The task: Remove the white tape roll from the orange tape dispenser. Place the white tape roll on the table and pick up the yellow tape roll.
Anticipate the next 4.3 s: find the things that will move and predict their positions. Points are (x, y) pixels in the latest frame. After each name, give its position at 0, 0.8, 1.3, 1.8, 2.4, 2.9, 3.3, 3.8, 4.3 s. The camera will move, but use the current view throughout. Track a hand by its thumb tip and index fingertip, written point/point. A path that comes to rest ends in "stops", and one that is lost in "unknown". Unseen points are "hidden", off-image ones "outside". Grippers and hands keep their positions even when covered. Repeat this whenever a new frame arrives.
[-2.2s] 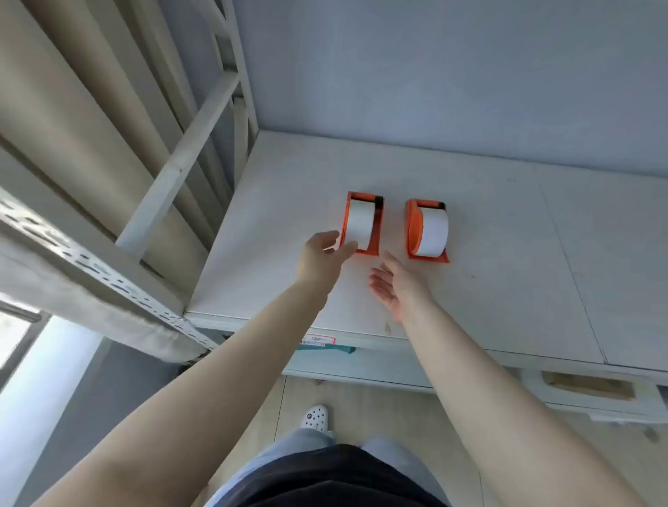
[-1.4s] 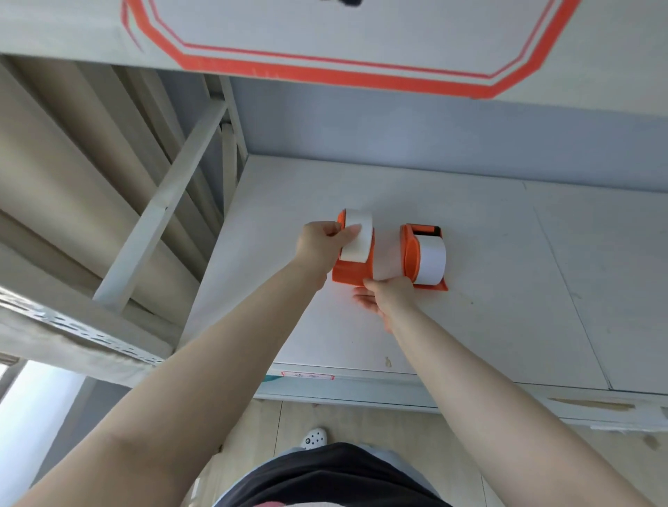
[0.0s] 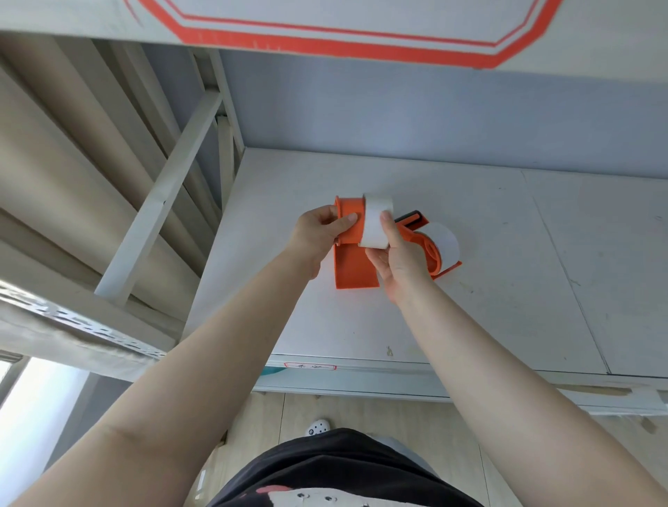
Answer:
white tape roll: (377, 221) (392, 252) (473, 329) outside outside outside outside outside outside
left hand: (357, 217)/(354, 221) (361, 238)/(350, 239) (446, 306)/(469, 312) outside outside outside outside outside outside
right hand: (379, 215)/(372, 228) (395, 246)/(390, 253) (493, 325)/(472, 323) outside outside outside outside outside outside

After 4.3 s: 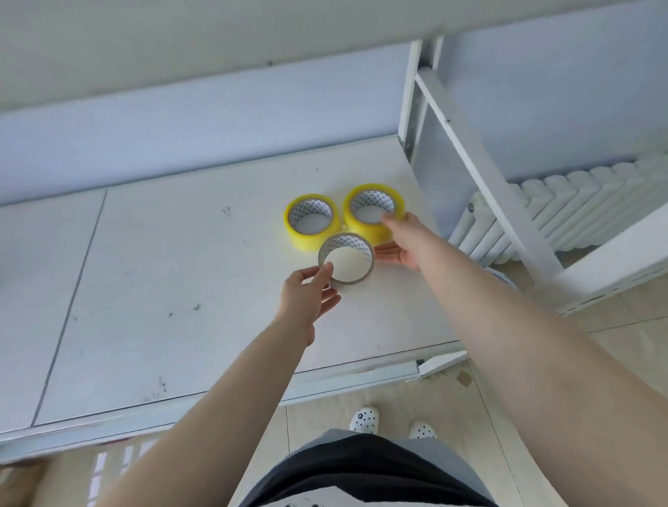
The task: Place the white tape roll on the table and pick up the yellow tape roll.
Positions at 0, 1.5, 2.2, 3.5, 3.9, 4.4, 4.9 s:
white tape roll: (345, 259) (393, 206) (416, 254) hidden hidden hidden hidden
yellow tape roll: (374, 212) (435, 236) (373, 370) outside outside outside outside
left hand: (328, 265)/(324, 272) (376, 212)/(380, 220) (361, 395)/(375, 383) outside outside outside outside
right hand: (378, 211)/(394, 213) (434, 253)/(437, 249) (401, 393)/(387, 410) outside outside outside outside

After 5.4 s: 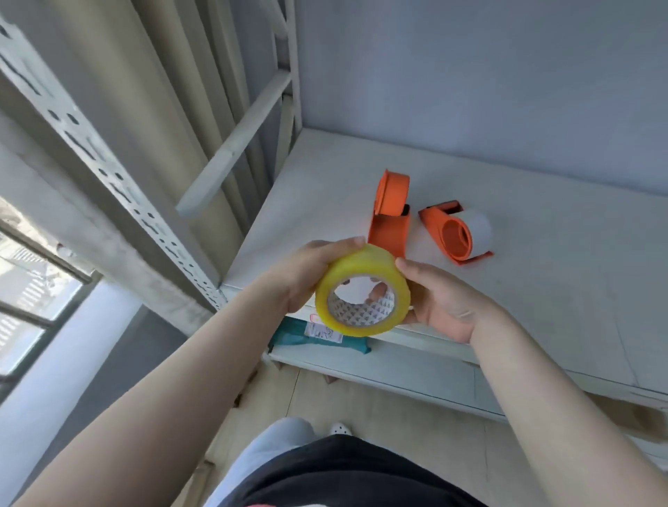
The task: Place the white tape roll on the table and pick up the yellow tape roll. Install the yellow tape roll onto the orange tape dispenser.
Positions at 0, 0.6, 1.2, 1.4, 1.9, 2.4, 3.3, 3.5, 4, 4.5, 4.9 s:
orange tape dispenser: (389, 214) (389, 219) (387, 226) (385, 228) (385, 241) (384, 251) (387, 257) (388, 257) (386, 259) (381, 255) (378, 257)
yellow tape roll: (362, 293) (420, 238) (412, 212) (408, 210) (405, 207) (397, 208) (376, 239) (378, 241) (374, 242) (370, 251) (366, 253)
left hand: (363, 241)/(366, 258) (389, 175)/(386, 182) (383, 193)/(384, 205) (384, 193)/(382, 214) (388, 197)/(384, 219) (392, 180)/(398, 207) (387, 206)/(379, 233) (388, 202)/(375, 230) (387, 220)/(386, 234) (385, 225)/(373, 233) (384, 224)/(374, 237)
right hand: (390, 263)/(369, 275) (432, 224)/(417, 231) (419, 197)/(412, 203) (413, 196)/(405, 208) (409, 193)/(402, 207) (400, 189)/(416, 183) (386, 216)/(389, 209) (395, 205)/(396, 216) (388, 205)/(391, 214) (401, 233)/(404, 242) (395, 229)/(404, 243)

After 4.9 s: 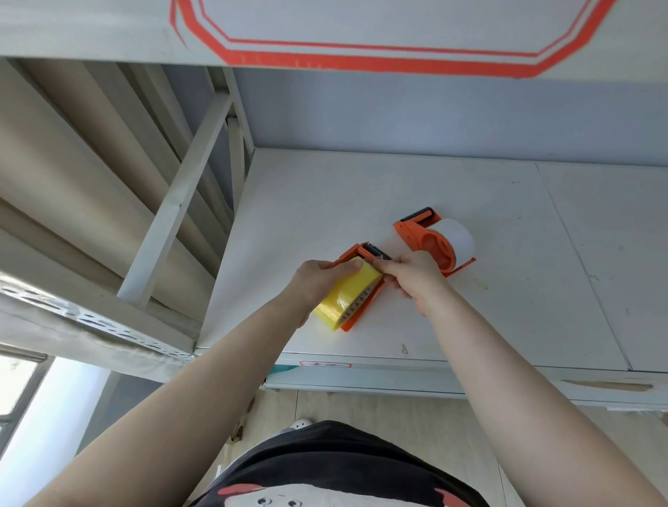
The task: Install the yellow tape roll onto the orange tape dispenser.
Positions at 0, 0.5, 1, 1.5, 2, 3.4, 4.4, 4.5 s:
orange tape dispenser: (360, 284) (357, 283) (364, 285) (358, 287) (347, 281) (283, 234) (306, 188) (307, 190)
yellow tape roll: (348, 294) (347, 295) (344, 299) (335, 300) (317, 300) (230, 269) (283, 210) (286, 211)
strip of clear tape: hidden hidden hidden hidden hidden (415, 189) (312, 268) (310, 265)
left hand: (361, 260)/(353, 272) (361, 268)/(352, 275) (358, 262)/(345, 274) (349, 271)/(347, 287) (327, 273)/(328, 287) (195, 231)/(228, 245) (276, 175)/(283, 196) (282, 179)/(286, 198)
right hand: (373, 259)/(386, 272) (389, 271)/(395, 272) (383, 246)/(389, 254) (363, 252)/(374, 260) (355, 242)/(362, 245) (407, 190)/(411, 199) (313, 270)/(300, 274) (320, 272)/(303, 270)

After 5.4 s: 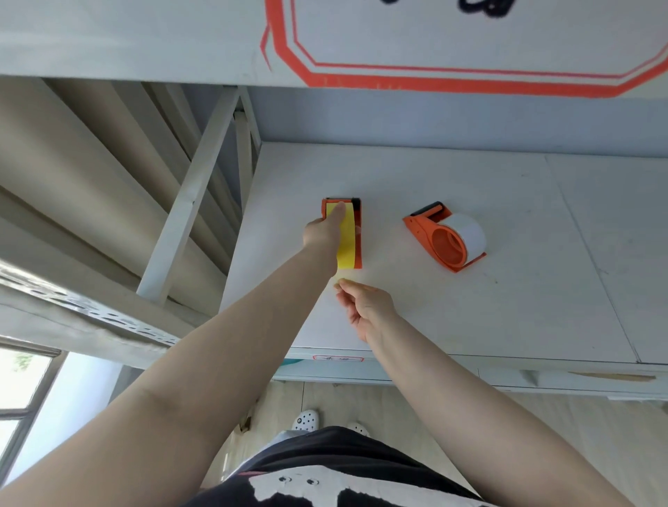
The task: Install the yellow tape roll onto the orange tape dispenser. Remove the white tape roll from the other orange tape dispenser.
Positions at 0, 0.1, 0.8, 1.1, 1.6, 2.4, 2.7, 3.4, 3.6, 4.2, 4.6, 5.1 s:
orange tape dispenser: (440, 238) (440, 238) (440, 238) (440, 238) (440, 238) (461, 238) (459, 240) (457, 237) (452, 242) (449, 247) (453, 232) (452, 230)
white tape roll: (466, 236) (466, 236) (466, 236) (466, 236) (466, 236) (454, 241) (456, 244) (459, 187) (460, 205) (464, 210) (499, 211) (501, 254)
left hand: (345, 202)/(345, 224) (344, 200)/(350, 222) (338, 202)/(322, 228) (347, 198)/(319, 192) (471, 249)/(451, 248) (460, 246)/(451, 253) (458, 254)/(455, 249) (462, 153)/(451, 170) (463, 178)/(452, 196) (466, 187)/(457, 199) (469, 190)/(458, 196) (465, 225)/(433, 228)
right hand: (335, 283)/(338, 284) (335, 284)/(338, 285) (342, 286)/(342, 292) (393, 273)/(389, 285) (491, 249)/(493, 252) (467, 264)/(467, 267) (463, 269)/(468, 267) (455, 281)/(464, 278) (459, 272)/(468, 277) (468, 208)/(456, 222) (503, 206)/(491, 223) (507, 252)/(492, 265)

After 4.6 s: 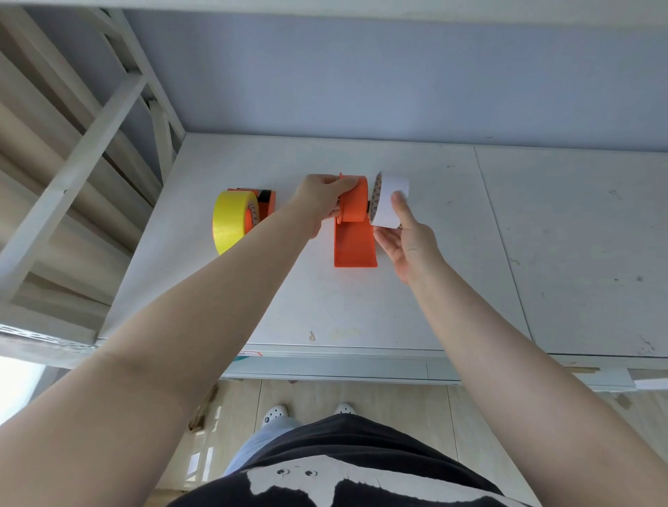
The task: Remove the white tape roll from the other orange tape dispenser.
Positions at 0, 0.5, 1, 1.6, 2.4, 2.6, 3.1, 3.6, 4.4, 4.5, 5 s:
white tape roll: (390, 200) (389, 243) (348, 358) outside outside outside outside outside outside outside outside
left hand: (357, 178)/(352, 184) (347, 213)/(327, 217) (324, 349)/(336, 350) outside outside outside outside outside outside outside outside
right hand: (390, 194)/(385, 212) (391, 241)/(383, 255) (368, 366)/(360, 362) outside outside outside outside outside outside outside outside

